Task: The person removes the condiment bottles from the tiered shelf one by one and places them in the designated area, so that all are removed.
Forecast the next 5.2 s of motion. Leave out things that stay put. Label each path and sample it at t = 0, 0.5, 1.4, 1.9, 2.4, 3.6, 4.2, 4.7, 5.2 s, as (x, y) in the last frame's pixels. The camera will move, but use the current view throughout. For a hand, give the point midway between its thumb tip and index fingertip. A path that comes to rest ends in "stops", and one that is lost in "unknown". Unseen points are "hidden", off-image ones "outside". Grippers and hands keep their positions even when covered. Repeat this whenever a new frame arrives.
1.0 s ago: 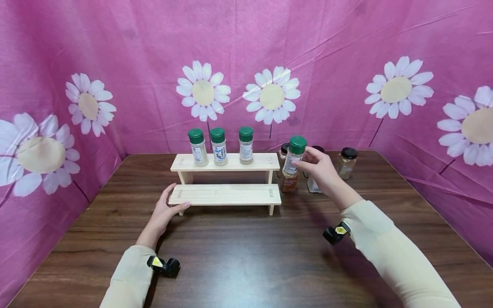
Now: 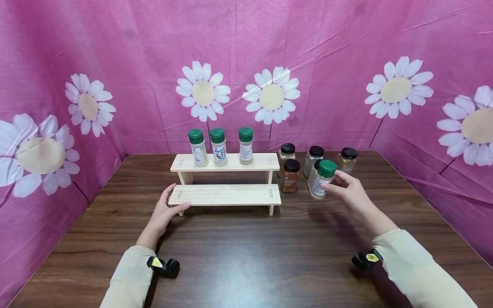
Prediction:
green-capped spice bottle: (323, 180) (343, 184) (355, 182) (354, 177) stops
right hand: (330, 179) (351, 185) (363, 181) (363, 178) (362, 177) (366, 175) (374, 161) (365, 142) (345, 130)

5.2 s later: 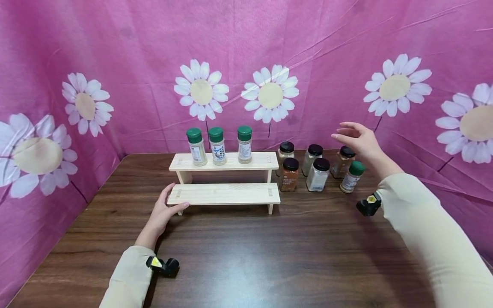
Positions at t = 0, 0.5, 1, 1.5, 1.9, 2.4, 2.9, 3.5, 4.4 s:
right hand: (344, 129) (314, 122) (291, 126) (273, 134) (262, 140) (253, 144) stops

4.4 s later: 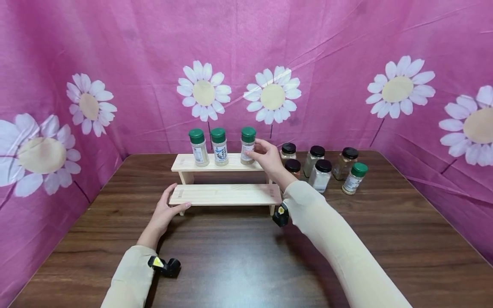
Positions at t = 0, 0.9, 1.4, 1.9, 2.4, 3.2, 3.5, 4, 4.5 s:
green-capped spice bottle: (248, 146) (255, 150) (268, 160) (283, 169) (294, 180) (296, 190) (295, 193) stops
right hand: (252, 146) (259, 152) (273, 162) (288, 171) (299, 184) (302, 193) (301, 195) stops

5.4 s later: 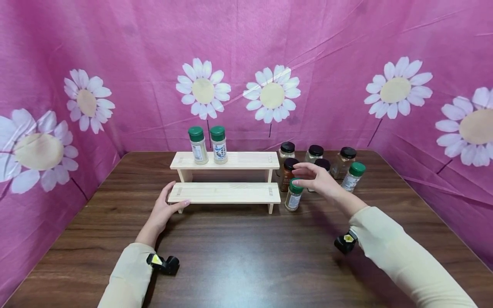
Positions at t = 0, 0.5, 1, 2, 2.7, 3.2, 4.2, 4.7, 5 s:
green-capped spice bottle with blue label: (219, 145) (219, 145) (219, 145) (219, 145) (219, 145) (219, 146) (221, 153) (224, 160) (233, 164)
right hand: (299, 175) (288, 158) (267, 147) (231, 146) (223, 145) (222, 143) (222, 151) (226, 159) (235, 163)

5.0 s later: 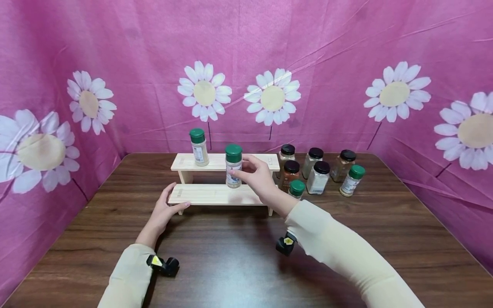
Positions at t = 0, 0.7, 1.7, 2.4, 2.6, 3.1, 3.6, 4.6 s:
green-capped spice bottle with blue label: (233, 166) (253, 178) (285, 189) (309, 193) (315, 193) (326, 196) stops
right hand: (236, 165) (257, 177) (289, 190) (315, 194) (322, 194) (334, 197) (339, 195) (335, 196)

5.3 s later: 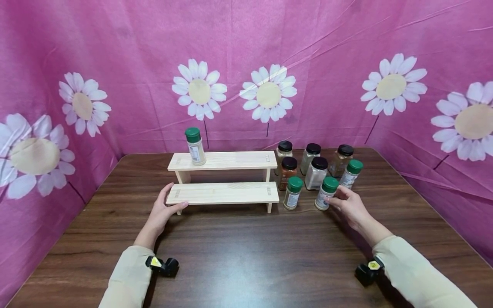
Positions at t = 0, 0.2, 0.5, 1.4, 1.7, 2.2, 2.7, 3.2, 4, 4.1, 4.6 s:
right hand: (333, 195) (332, 195) (331, 194) (334, 180) (335, 174) (329, 161) (317, 149) (292, 145) (255, 144) (250, 144) (228, 147)

